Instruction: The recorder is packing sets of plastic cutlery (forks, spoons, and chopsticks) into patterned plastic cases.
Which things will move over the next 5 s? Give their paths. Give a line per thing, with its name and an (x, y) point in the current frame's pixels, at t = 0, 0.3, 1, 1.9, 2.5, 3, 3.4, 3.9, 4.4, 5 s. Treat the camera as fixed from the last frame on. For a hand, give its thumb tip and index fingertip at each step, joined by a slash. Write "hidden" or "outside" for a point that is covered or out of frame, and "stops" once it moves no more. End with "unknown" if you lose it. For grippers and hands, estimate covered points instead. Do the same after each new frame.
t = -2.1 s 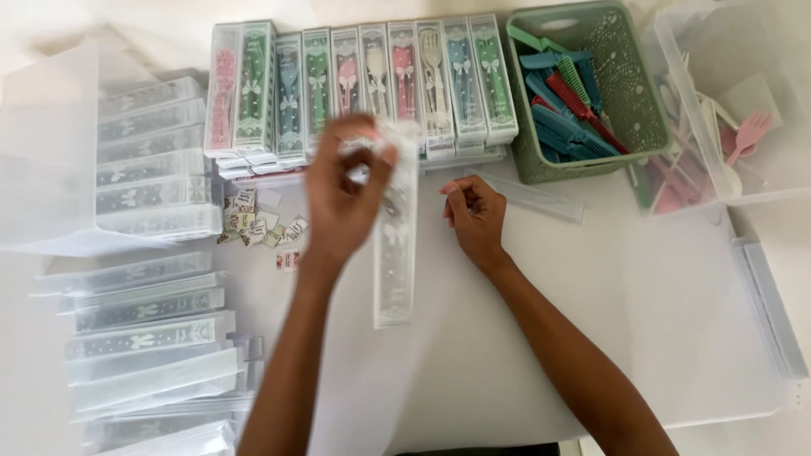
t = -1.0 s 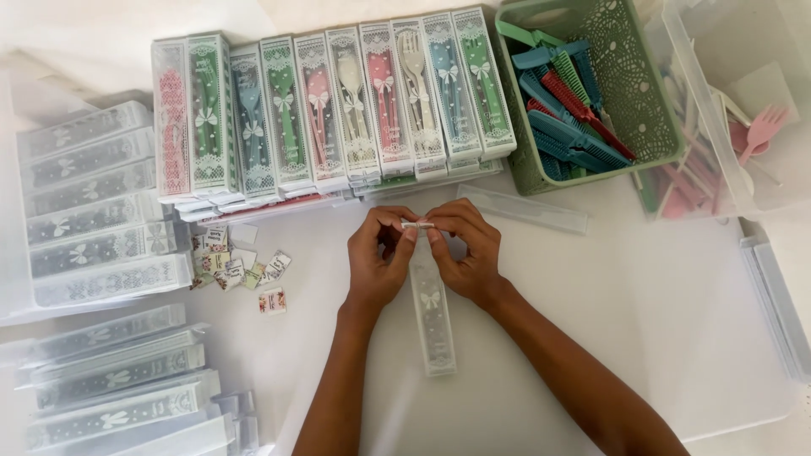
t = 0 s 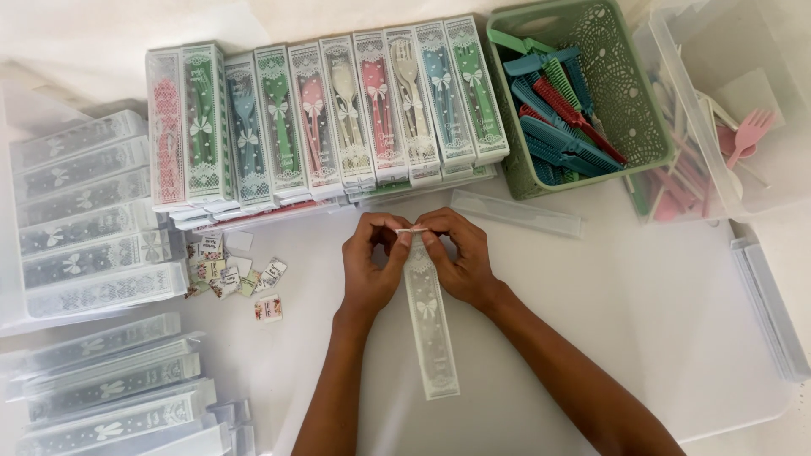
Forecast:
clear patterned plastic case: (430, 313) (433, 313) (481, 294) (485, 279) (425, 301) (428, 305) (417, 299) (413, 302) stops
left hand: (407, 234)/(399, 231) (413, 239)/(413, 231) (401, 239)/(405, 235) (401, 230)/(397, 231) (406, 229)/(401, 222) (405, 227)/(398, 230) (393, 221)/(388, 228) stops
right hand: (426, 234)/(419, 229) (423, 236)/(415, 231) (432, 220)/(420, 220) (426, 214)/(417, 217) (424, 223)/(420, 216) (421, 226)/(417, 218) (451, 215)/(457, 208) (748, 42)/(748, 38) (709, 113)/(724, 119) outside/(737, 30)

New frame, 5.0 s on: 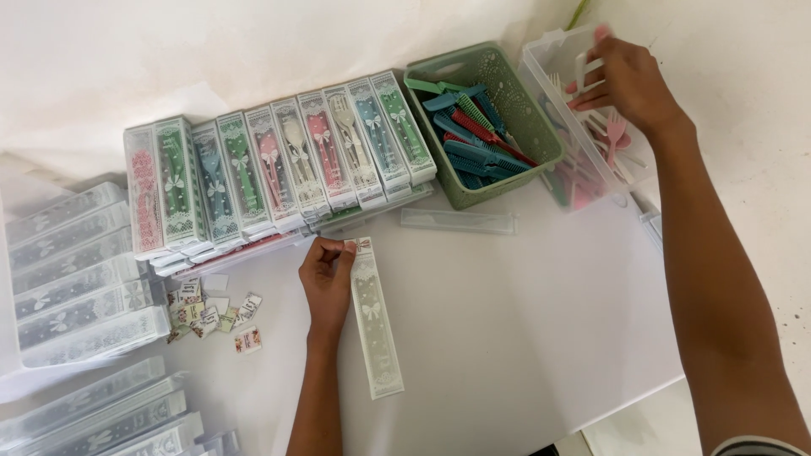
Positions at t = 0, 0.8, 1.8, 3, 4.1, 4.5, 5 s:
cream plastic fork and spoon: hidden hidden hidden hidden hidden (588, 101) (609, 57)
right hand: (604, 35)/(586, 64) (574, 106)/(593, 98) (566, 104)/(577, 87) (587, 140)/(607, 131) (591, 140)/(600, 140) (588, 124)/(613, 113) (585, 91)/(601, 85)

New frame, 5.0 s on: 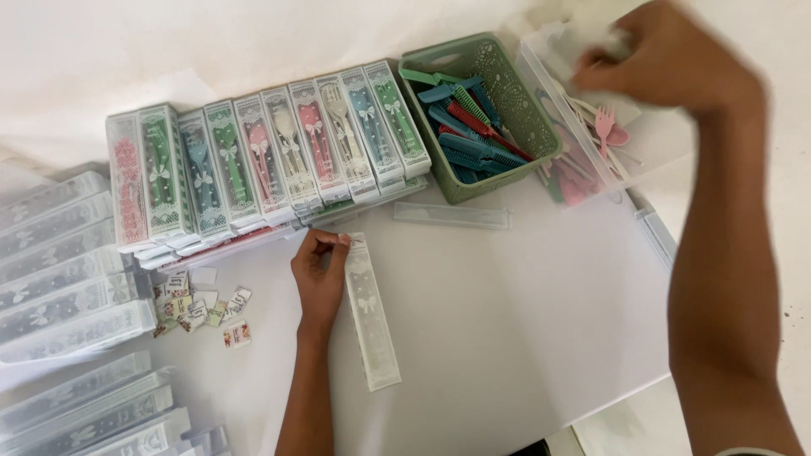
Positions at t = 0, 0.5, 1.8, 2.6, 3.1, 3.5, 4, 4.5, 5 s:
clear patterned plastic case: (370, 310) (321, 313) (333, 314) (342, 318) (339, 321) (341, 323) (349, 320) (349, 319) (343, 315)
cream plastic fork and spoon: (608, 51) (406, 249) (370, 251) (352, 241) (353, 249) (356, 254) (358, 260) (361, 260) (363, 210)
pair of cream chopsticks: hidden (382, 256) (404, 272) stops
left hand: (345, 237)/(341, 246) (277, 242)/(274, 252) (297, 240)/(297, 250) (328, 238)/(325, 245) (331, 239)/(326, 247) (338, 241)/(333, 252) (336, 241)/(332, 246) (339, 242)/(335, 249) (326, 239)/(323, 250)
right hand: (583, 85)/(599, 79) (419, 272)/(429, 264) (376, 254)/(386, 249) (359, 239)/(366, 235) (359, 245)/(366, 243) (356, 239)/(351, 221) (348, 248)/(340, 234) (351, 252)/(342, 234) (367, 198)/(361, 190)

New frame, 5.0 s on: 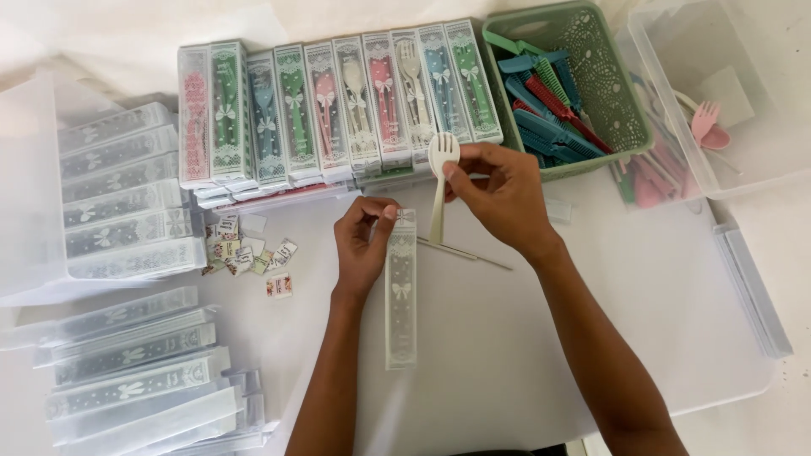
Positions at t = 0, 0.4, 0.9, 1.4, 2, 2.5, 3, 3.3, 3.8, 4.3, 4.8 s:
clear patterned plastic case: (400, 290) (417, 296) (422, 292) (421, 298) (422, 295) (422, 299) (422, 293) (423, 295) (413, 282) (400, 272) (394, 274)
cream plastic fork and spoon: (440, 184) (446, 153) (434, 164) (423, 178) (419, 204) (419, 222) (423, 259) (423, 289) (414, 290) (404, 288) (398, 288)
pair of cream chopsticks: (464, 255) (464, 255) (464, 255) (464, 255) (464, 255) (464, 255) (464, 255) (464, 255) (464, 255) (460, 252) (454, 238)
left hand: (393, 209)/(388, 220) (400, 215)/(395, 225) (403, 215)/(401, 222) (405, 217)/(403, 225) (417, 222)/(409, 226) (417, 224)/(410, 229) (411, 218)/(407, 224) (412, 218)/(407, 223) (381, 206)/(383, 213) (352, 201)/(360, 206) (344, 200)/(351, 205)
right hand: (447, 172)/(441, 161) (459, 143)/(457, 128) (447, 156)/(442, 143) (432, 166)/(429, 117) (422, 188)/(403, 150) (420, 194)/(396, 169) (422, 210)/(414, 209) (419, 225)/(407, 210) (439, 184)/(438, 177) (449, 252)/(454, 238) (473, 252)/(472, 235)

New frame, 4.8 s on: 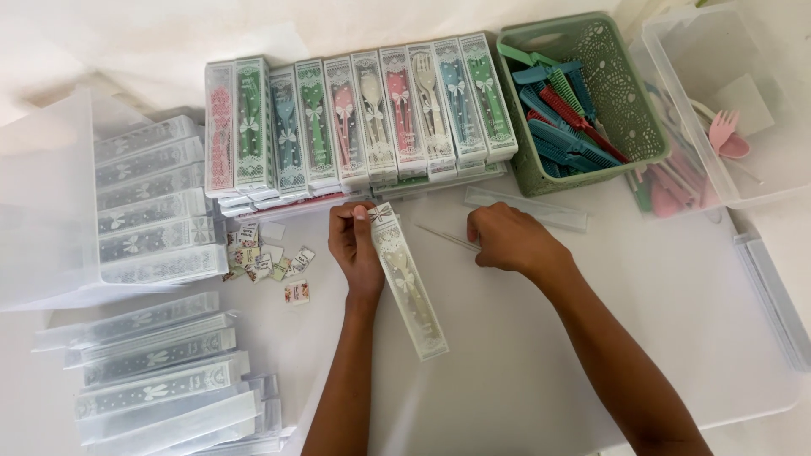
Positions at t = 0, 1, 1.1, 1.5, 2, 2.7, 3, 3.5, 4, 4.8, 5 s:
clear patterned plastic case: (408, 281) (411, 285) (413, 287) (413, 287) (414, 292) (428, 297) (426, 298) (427, 294) (427, 295) (429, 285) (431, 282)
cream plastic fork and spoon: (412, 295) (414, 302) (416, 302) (416, 303) (417, 308) (429, 312) (429, 312) (430, 309) (430, 308) (432, 301) (434, 299)
pair of cream chopsticks: (466, 246) (465, 244) (465, 247) (465, 243) (459, 179) (445, 171) (424, 195) (423, 252) (427, 296) (434, 299) (437, 296)
left hand: (359, 210)/(366, 215) (376, 210)/(379, 218) (377, 210)/(380, 218) (379, 210)/(382, 218) (384, 213)/(389, 219) (406, 219)/(410, 227) (406, 222)/(407, 229) (404, 222)/(406, 228) (404, 217)/(408, 222) (400, 215)/(397, 219) (400, 216)/(398, 220)
right hand: (486, 260)/(484, 243) (443, 243)/(448, 240) (443, 244)/(451, 240) (443, 242)/(453, 238) (437, 190)/(442, 180) (459, 147)/(467, 135) (425, 173)/(425, 133) (411, 205)/(412, 201) (411, 210)/(418, 216) (416, 242)/(422, 217) (416, 244)/(423, 217)

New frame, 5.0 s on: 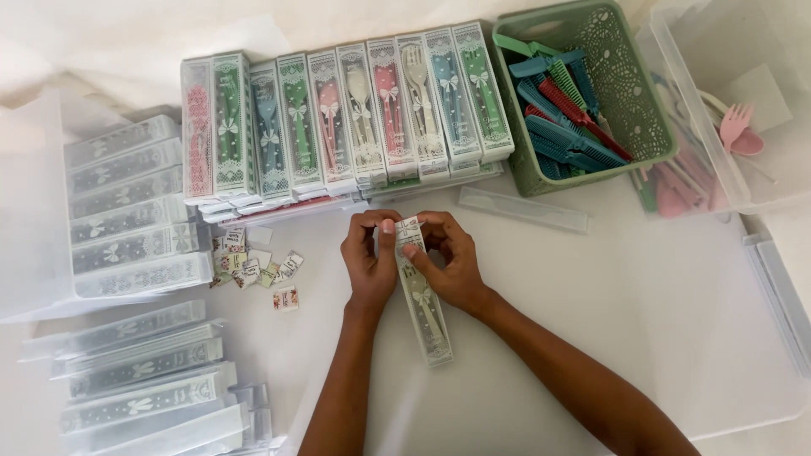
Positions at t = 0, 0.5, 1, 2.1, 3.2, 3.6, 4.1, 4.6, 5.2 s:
clear patterned plastic case: (423, 291) (425, 293) (424, 285) (418, 288) (423, 280) (430, 266) (415, 284) stops
cream plastic fork and spoon: (427, 309) (428, 310) (428, 303) (420, 305) (426, 298) (429, 285) (417, 301) stops
pair of cream chopsticks: (428, 309) (430, 310) (429, 303) (421, 305) (427, 298) (430, 286) (418, 302) stops
left hand: (389, 223)/(388, 226) (390, 222)/(389, 224) (390, 223)/(395, 213) (406, 225)/(405, 224) (405, 223)/(391, 209) (417, 234)/(416, 215) (406, 225)/(402, 212) (405, 228)/(400, 211) (404, 227)/(396, 216)
right hand: (408, 250)/(415, 222) (409, 249)/(409, 230) (412, 242)/(413, 220) (419, 239)/(425, 230) (418, 230)/(419, 206) (438, 216)/(442, 196) (416, 236)/(422, 205) (412, 238)/(413, 203) (413, 234)/(413, 205)

